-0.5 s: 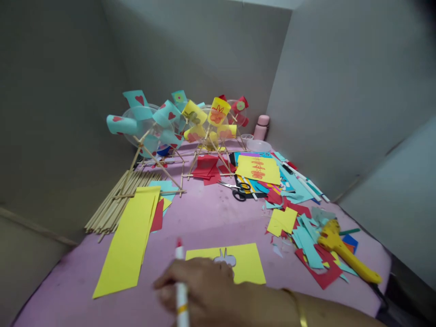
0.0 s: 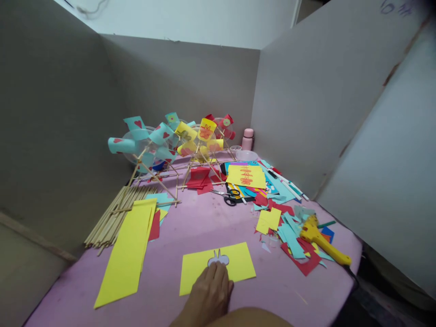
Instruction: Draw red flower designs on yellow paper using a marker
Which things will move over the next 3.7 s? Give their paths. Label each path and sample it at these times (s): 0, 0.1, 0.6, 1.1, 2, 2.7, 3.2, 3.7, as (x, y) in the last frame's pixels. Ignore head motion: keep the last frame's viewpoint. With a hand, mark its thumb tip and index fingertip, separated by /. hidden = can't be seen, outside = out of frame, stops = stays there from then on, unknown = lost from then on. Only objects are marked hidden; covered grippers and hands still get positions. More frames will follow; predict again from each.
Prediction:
white marker with red tip: (208, 269) (213, 265) (232, 252) (238, 262) (238, 267) (238, 264) (238, 268) (235, 261)
left hand: (227, 276)/(227, 277) (227, 276)/(227, 277) (230, 281)/(230, 268) (226, 277)/(227, 270) (217, 267)/(223, 268) (216, 269)/(223, 269) unknown

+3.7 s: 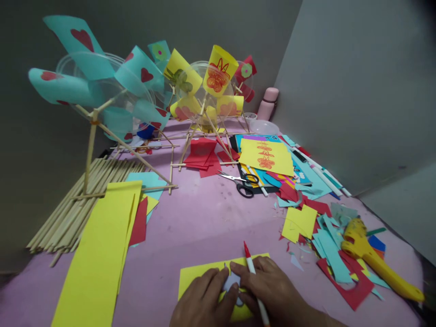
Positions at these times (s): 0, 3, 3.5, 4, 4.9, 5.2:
white marker with red tip: (258, 291) (272, 275) (275, 275) (273, 283) (271, 288) (271, 286)
right hand: (240, 285)/(232, 268) (241, 262)/(241, 262) (241, 264)/(245, 264) (242, 280)/(243, 284) (239, 282)/(242, 288) (238, 278)/(242, 285)

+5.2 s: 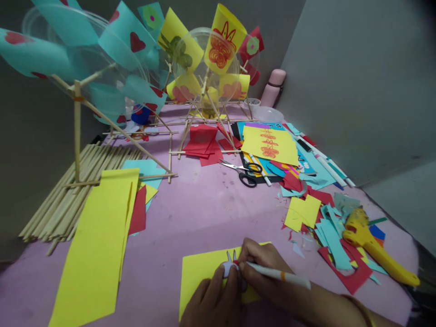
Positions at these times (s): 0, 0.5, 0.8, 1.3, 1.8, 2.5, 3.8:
white marker with red tip: (273, 273) (273, 271) (271, 270) (272, 267) (271, 266) (279, 265) (276, 271)
right hand: (241, 265)/(244, 272) (242, 268)/(244, 272) (241, 264)/(244, 269) (242, 258)/(245, 263) (243, 256)/(244, 261) (246, 255)/(250, 261) (245, 263)/(250, 269)

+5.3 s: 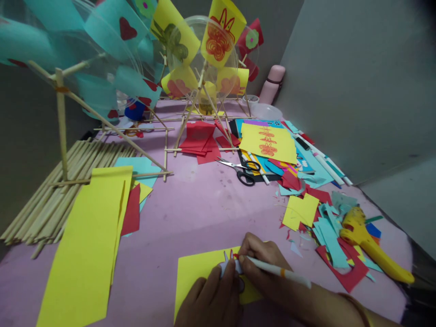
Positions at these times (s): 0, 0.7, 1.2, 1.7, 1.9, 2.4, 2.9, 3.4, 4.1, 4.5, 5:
white marker with red tip: (272, 269) (273, 268) (271, 266) (271, 267) (271, 267) (271, 267) (286, 277) (282, 280) stops
right hand: (241, 260)/(246, 266) (241, 259)/(245, 263) (241, 256)/(245, 261) (241, 258)/(244, 261) (240, 257)/(243, 260) (240, 255)/(243, 259) (251, 265)/(256, 272) (246, 264)/(251, 273) stops

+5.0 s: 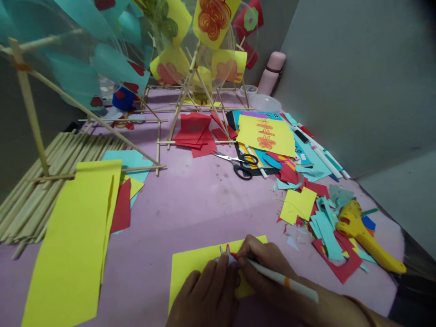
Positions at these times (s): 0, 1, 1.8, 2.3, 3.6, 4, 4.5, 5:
white marker with red tip: (275, 276) (273, 277) (277, 274) (279, 272) (283, 266) (284, 266) stops
left hand: (228, 291)/(234, 270) (229, 293)/(235, 269) (229, 291)/(234, 269) (234, 298)/(235, 266) stops
right hand: (239, 260)/(245, 268) (239, 264)/(245, 270) (241, 260)/(249, 270) (244, 258)/(251, 268) (247, 258)/(248, 265) (249, 258)/(251, 267) (253, 260)/(253, 267) (255, 261)/(256, 269)

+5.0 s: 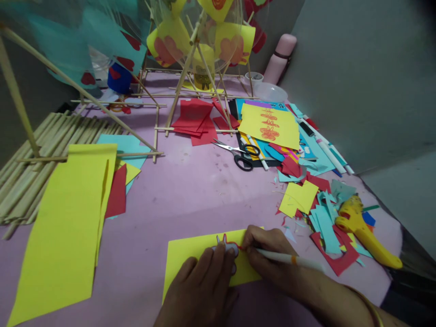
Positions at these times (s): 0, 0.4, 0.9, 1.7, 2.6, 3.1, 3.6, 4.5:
white marker with red tip: (283, 258) (285, 264) (283, 285) (283, 292) (286, 299) (285, 299) (283, 298) (283, 290)
left hand: (232, 285)/(233, 252) (233, 285)/(234, 253) (233, 285)/(233, 253) (233, 284)/(233, 253) (231, 281)/(232, 252) (233, 278)/(234, 252) (217, 261)/(234, 253) (226, 261)/(235, 256)
right hand: (251, 251)/(252, 259) (251, 253)/(250, 260) (248, 257)/(246, 266) (249, 259)/(244, 270) (247, 263)/(246, 278) (245, 263)/(244, 280) (248, 263)/(244, 278) (244, 268)/(239, 278)

